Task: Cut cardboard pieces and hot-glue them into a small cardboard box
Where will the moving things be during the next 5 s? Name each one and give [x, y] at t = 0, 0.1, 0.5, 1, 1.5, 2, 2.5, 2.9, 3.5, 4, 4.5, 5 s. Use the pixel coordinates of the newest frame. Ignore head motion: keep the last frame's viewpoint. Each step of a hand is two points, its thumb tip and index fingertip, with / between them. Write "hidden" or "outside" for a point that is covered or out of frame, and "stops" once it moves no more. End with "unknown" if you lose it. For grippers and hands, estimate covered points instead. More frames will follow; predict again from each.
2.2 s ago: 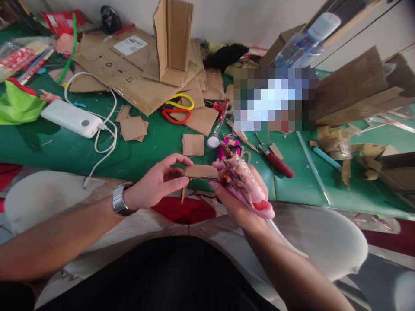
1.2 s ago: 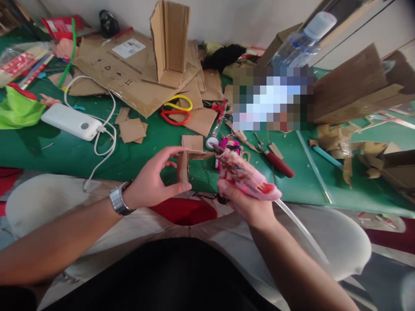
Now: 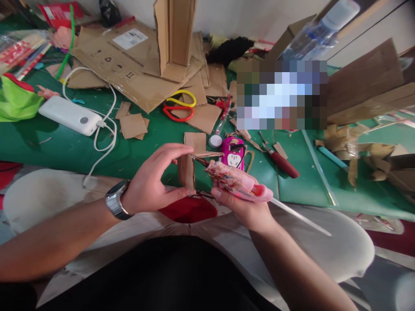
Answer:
pink hot glue gun: [237, 181] [237, 181] [237, 180] [235, 182] [237, 182] [236, 181] [237, 182] [239, 185] [233, 189] stops
right hand: [207, 188]/[206, 180] [207, 188]/[207, 182] [207, 188]/[206, 178] [206, 190]/[208, 184] [207, 190]/[209, 184] [208, 190]/[210, 185] [207, 189]/[211, 186] [211, 187]/[216, 185] [209, 188]/[217, 189] [206, 191]/[218, 193] stops

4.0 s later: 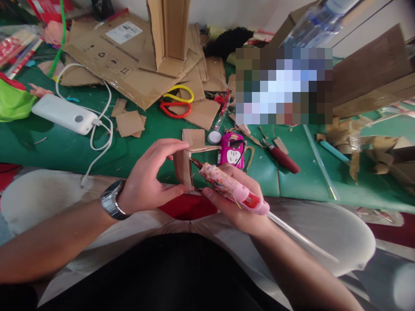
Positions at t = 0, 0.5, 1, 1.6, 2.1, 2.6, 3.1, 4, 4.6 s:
L-shaped cardboard piece: [186, 163] [186, 163] [185, 162] [183, 157] [179, 152] [175, 147] [174, 145] [185, 161] [186, 164]
left hand: [194, 187]/[191, 146] [195, 189]/[192, 145] [194, 187]/[191, 144] [192, 183]/[188, 140] [190, 185]/[183, 135] [186, 176]/[178, 129] [186, 174]/[176, 128] [193, 188]/[191, 146] [192, 190]/[193, 148]
right hand: [205, 188]/[217, 190] [206, 187]/[215, 190] [206, 186]/[215, 192] [204, 189]/[216, 195] [202, 193]/[217, 198] [203, 193]/[222, 199] [202, 192]/[220, 198] [207, 188]/[216, 189] [206, 187]/[216, 190]

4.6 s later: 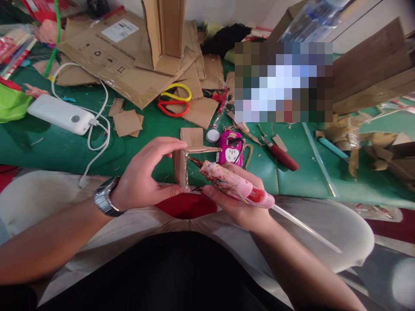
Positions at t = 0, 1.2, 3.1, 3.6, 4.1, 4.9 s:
pink hot glue gun: [233, 182] [231, 188] [197, 126] [189, 138] [199, 138] [193, 144]
L-shaped cardboard piece: [184, 162] [180, 157] [60, 40] [72, 46] [100, 64] [134, 87]
small square cardboard piece: [192, 137] [192, 137] [192, 137] [192, 137] [192, 137] [184, 152]
left hand: [190, 188]/[190, 146] [187, 184]/[184, 139] [96, 107]/[41, 44] [106, 111]/[57, 55] [123, 119]/[85, 65] [141, 136]/[118, 86]
right hand: [204, 186]/[215, 188] [203, 189]/[216, 195] [182, 146]/[180, 110] [187, 152]/[175, 128] [191, 155]/[182, 127] [190, 156]/[187, 150]

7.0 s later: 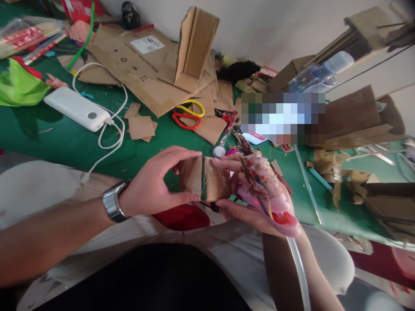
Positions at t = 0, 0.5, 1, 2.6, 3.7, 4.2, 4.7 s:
pink hot glue gun: [266, 188] [264, 190] [261, 189] hidden [251, 192] [298, 178] [275, 190]
L-shaped cardboard piece: [191, 176] [191, 176] [191, 177] [193, 182] [193, 188] [204, 172] [213, 170]
small square cardboard piece: [217, 181] [215, 181] [214, 181] hidden [208, 187] [221, 189] [228, 197]
left hand: [201, 197]/[204, 155] [202, 198]/[204, 156] [202, 199]/[204, 156] [201, 202]/[204, 161] [203, 207]/[204, 167] [197, 199]/[209, 167] [190, 197]/[210, 172]

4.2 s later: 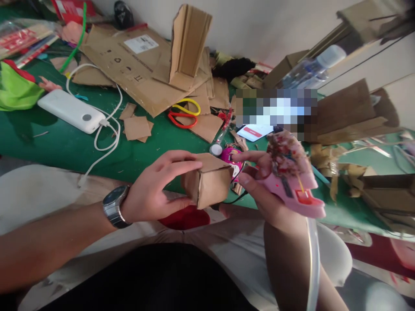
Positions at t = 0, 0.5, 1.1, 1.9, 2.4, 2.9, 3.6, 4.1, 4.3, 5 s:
pink hot glue gun: [292, 173] [269, 186] [248, 198] [255, 185] [260, 181] [248, 192] [247, 190] [255, 187] [250, 189] [232, 198]
L-shaped cardboard piece: [200, 170] [209, 168] [196, 183] [186, 172] [183, 170] [180, 172] [186, 175] [190, 175] stops
small square cardboard piece: [214, 187] [212, 193] [203, 205] [204, 179] [202, 164] [198, 162] [198, 156] [201, 155] stops
left hand: [195, 197]/[204, 165] [187, 195]/[206, 170] [194, 191]/[196, 161] [191, 176]/[185, 164] [186, 175]/[176, 164] [184, 169]/[185, 165] [188, 171]/[179, 169] [189, 173]/[177, 170] [189, 174]/[178, 171] [192, 177]/[182, 173]

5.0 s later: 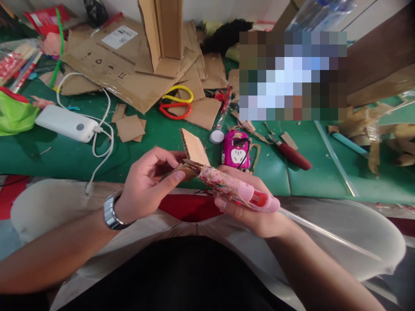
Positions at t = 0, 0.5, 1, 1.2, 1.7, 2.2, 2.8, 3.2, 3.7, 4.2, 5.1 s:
right hand: [210, 199]/[216, 200] [211, 198]/[215, 197] [212, 199]/[211, 194] [213, 198]/[209, 189] [211, 199]/[211, 194] [211, 195]/[216, 197] [212, 192]/[216, 195] [213, 193]/[216, 196] [213, 192]/[213, 194] [212, 191]/[209, 189] [214, 191]/[207, 188]

